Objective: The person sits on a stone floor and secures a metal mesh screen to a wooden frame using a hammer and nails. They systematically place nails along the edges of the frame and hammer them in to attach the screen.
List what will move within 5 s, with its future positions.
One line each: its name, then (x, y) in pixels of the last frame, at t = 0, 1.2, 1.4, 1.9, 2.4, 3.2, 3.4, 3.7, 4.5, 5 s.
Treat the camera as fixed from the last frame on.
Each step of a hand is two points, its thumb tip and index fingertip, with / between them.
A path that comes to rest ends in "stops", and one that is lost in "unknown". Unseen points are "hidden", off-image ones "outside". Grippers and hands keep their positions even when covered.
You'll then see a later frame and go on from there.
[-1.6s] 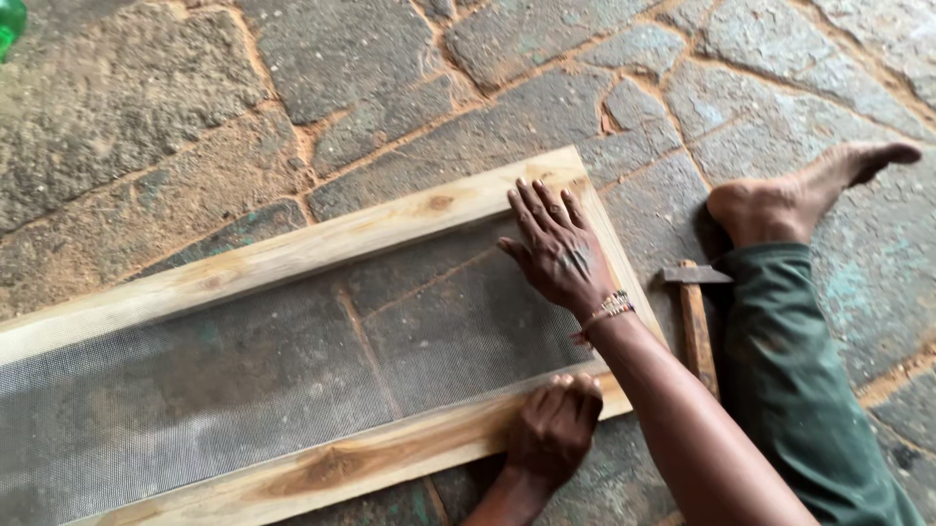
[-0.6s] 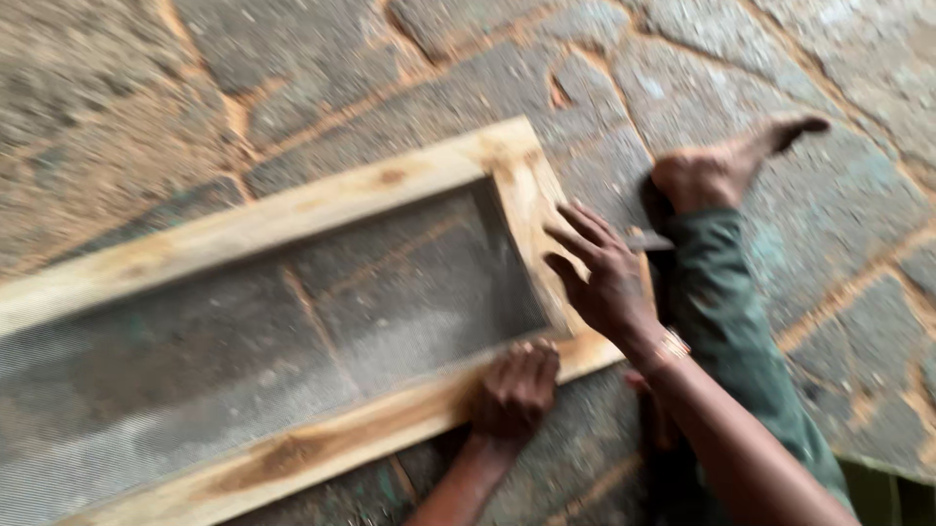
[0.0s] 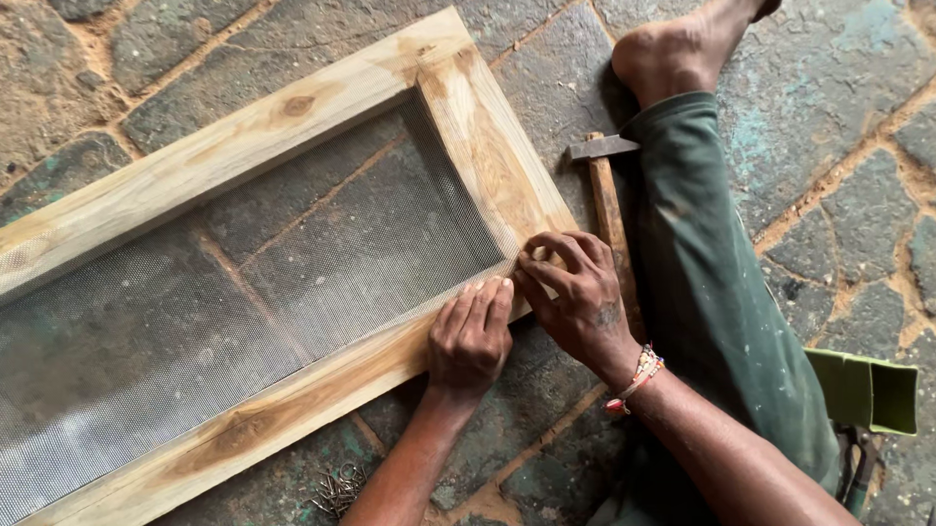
hammer with wooden handle: (607, 205) (607, 205) (607, 205) (607, 205) (607, 205) (607, 205) (607, 205) (607, 205) (624, 209) (643, 231)
small metal nail: hidden hidden hidden hidden (541, 268) (566, 266) (567, 263) (573, 261) (556, 280) (537, 329)
left hand: (495, 300)/(504, 280) (517, 280)/(520, 275) (517, 280)/(515, 276) (508, 275)/(503, 272) (536, 273)/(533, 265) (556, 270)/(561, 261) (554, 273)/(560, 265) (560, 270)/(566, 263) (546, 285)/(550, 275) (532, 327)/(522, 308)
right hand: (521, 275)/(521, 261) (550, 269)/(562, 265) (549, 272)/(559, 265) (541, 268)/(552, 263) (558, 269)/(570, 261) (572, 274)/(581, 267) (574, 275)/(575, 263) (580, 276)/(580, 265) (653, 277)/(673, 252) (682, 325)/(704, 294)

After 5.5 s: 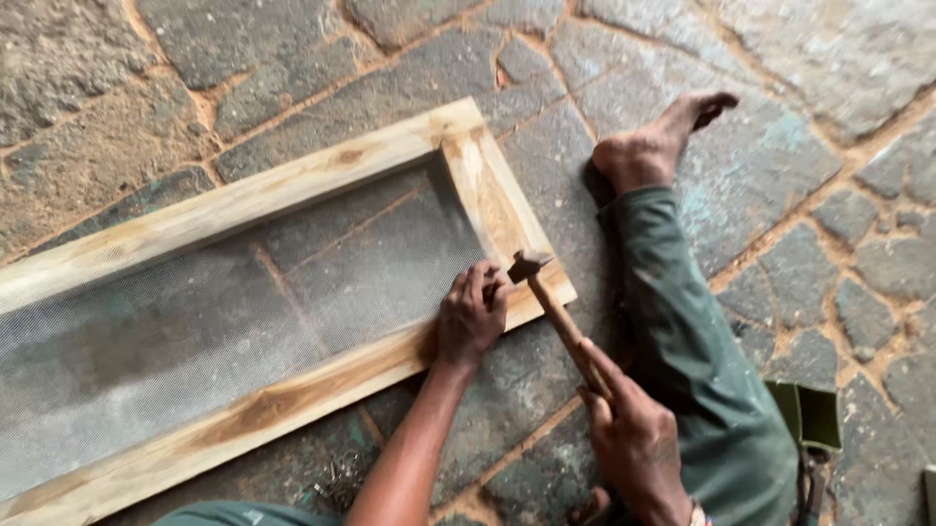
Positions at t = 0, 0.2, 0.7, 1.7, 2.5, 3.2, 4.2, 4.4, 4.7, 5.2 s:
hammer with wooden handle: (556, 311) (549, 313) (547, 306) (556, 318) (539, 318) (557, 312) (551, 317) (544, 320) (571, 275) (564, 241)
left hand: (504, 281)/(496, 268) (503, 280)/(496, 263) (513, 285)/(505, 274) (498, 285)/(483, 252) (482, 284)/(472, 257) (475, 285)/(472, 255) (474, 287)/(470, 257) (478, 287)/(474, 260) (476, 303)/(476, 281) (356, 482)/(359, 467)
right hand: (586, 392)/(588, 338) (592, 390)/(586, 334) (593, 386)/(595, 344) (596, 381)/(598, 337) (578, 392)/(572, 346) (579, 382)/(575, 343) (572, 383)/(566, 346) (576, 386)/(573, 346) (565, 354)/(576, 346) (550, 311)/(559, 299)

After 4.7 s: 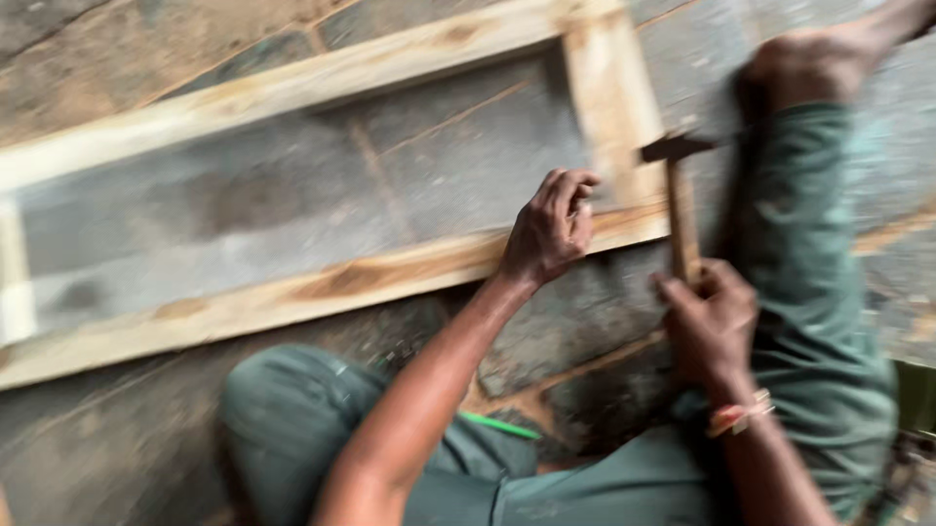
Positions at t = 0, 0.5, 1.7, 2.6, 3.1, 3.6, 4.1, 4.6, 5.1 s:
hammer with wooden handle: (680, 207) (677, 172) (698, 161) (680, 168) (677, 169) (672, 171) (667, 172) (665, 173) (608, 202)
small metal nail: hidden hidden hidden (575, 135) (574, 149) (581, 162) (580, 164) (577, 166) hidden
left hand: (579, 206)/(586, 181) (424, 356)/(429, 344) (501, 251)/(504, 236) (570, 139)/(577, 121) (565, 153)/(573, 143) (571, 164)/(585, 151) (573, 164)/(579, 156) (572, 168)/(575, 155) (568, 163)/(563, 133)
right hand: (662, 283)/(675, 278) (656, 234)/(670, 224) (648, 221)/(668, 234) (639, 213)/(656, 232) (636, 215)/(658, 233) (633, 217)/(655, 232) (629, 221)/(652, 231) (633, 251)/(671, 240) (620, 280)/(635, 222)

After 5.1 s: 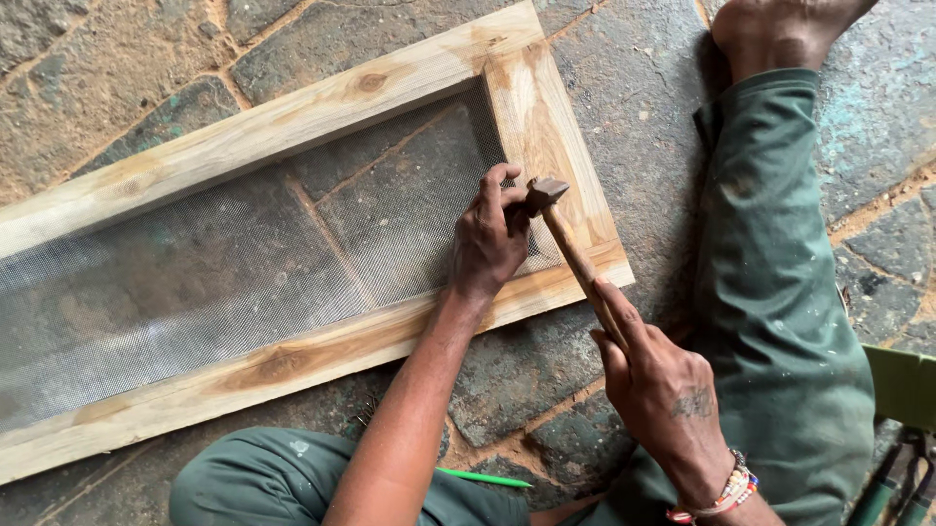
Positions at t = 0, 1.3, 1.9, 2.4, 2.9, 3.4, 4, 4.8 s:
hammer with wooden handle: (572, 251) (584, 235) (594, 228) (586, 231) (574, 242) (574, 239) (577, 248) (575, 249)
left hand: (522, 200)/(510, 170) (541, 241)/(514, 141) (539, 249)/(518, 151) (537, 251)/(517, 157) (536, 252)/(513, 154) (541, 244)/(496, 132) (517, 239)/(495, 167) (395, 417)/(404, 397)
right hand: (599, 341)/(606, 276) (603, 325)/(616, 269) (604, 318)/(620, 270) (604, 320)/(613, 264) (589, 318)/(597, 280) (597, 322)/(594, 276) (600, 320)/(602, 272) (586, 325)/(602, 278)

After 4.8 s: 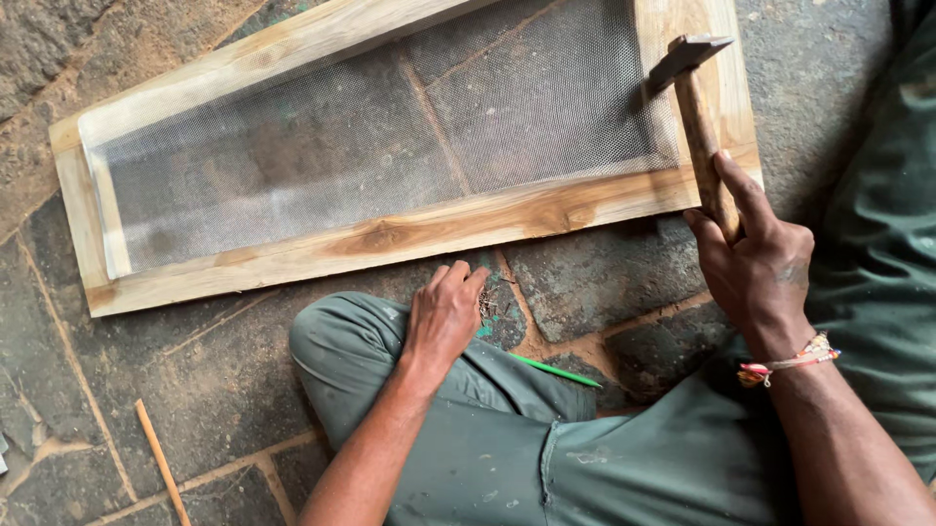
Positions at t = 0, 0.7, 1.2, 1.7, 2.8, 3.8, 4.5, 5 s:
hammer with wooden handle: (698, 124) (697, 121) (695, 120) (693, 117) (696, 115) (708, 109) (708, 108) (724, 86)
small metal nail: hidden hidden hidden hidden hidden (581, 296) (604, 301) outside
left hand: (473, 287)/(483, 270) (483, 294)/(482, 276) (480, 289)/(478, 282) (473, 282)/(469, 285) (556, 289)/(548, 290) (574, 298)/(584, 283) (595, 304)/(602, 290) outside
right hand: (689, 214)/(723, 157) (690, 212)/(723, 152) (691, 212)/(722, 150) (687, 208)/(721, 146) (687, 208)/(722, 145) (696, 203)/(739, 137) (697, 202)/(739, 136) (707, 185)/(751, 119)

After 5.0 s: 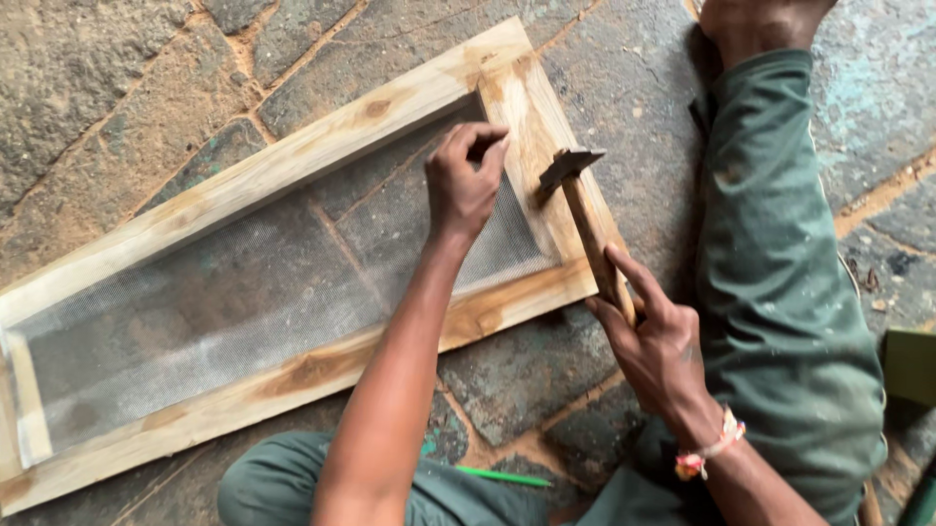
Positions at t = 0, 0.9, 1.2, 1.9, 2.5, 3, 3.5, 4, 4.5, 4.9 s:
hammer with wooden handle: (585, 222) (582, 214) (581, 214) (583, 212) (547, 148) (540, 156) (546, 156) (560, 161) stops
left hand: (501, 138)/(502, 132) (497, 133)/(501, 130) (497, 137)/(508, 133) (487, 136)/(499, 121) (494, 134)/(493, 109) (497, 125)/(486, 99) (505, 129)/(492, 105) (520, 161)/(479, 93) (523, 163)/(474, 82) (520, 162)/(467, 67)
right hand: (593, 306)/(613, 246) (589, 301)/(610, 241) (591, 300)/(611, 241) (591, 301)/(612, 241) (571, 237)/(580, 177) (570, 237)/(571, 184) (576, 236)/(578, 183) (580, 238)/(586, 185) (574, 247)/(580, 187) (575, 246)/(584, 187)

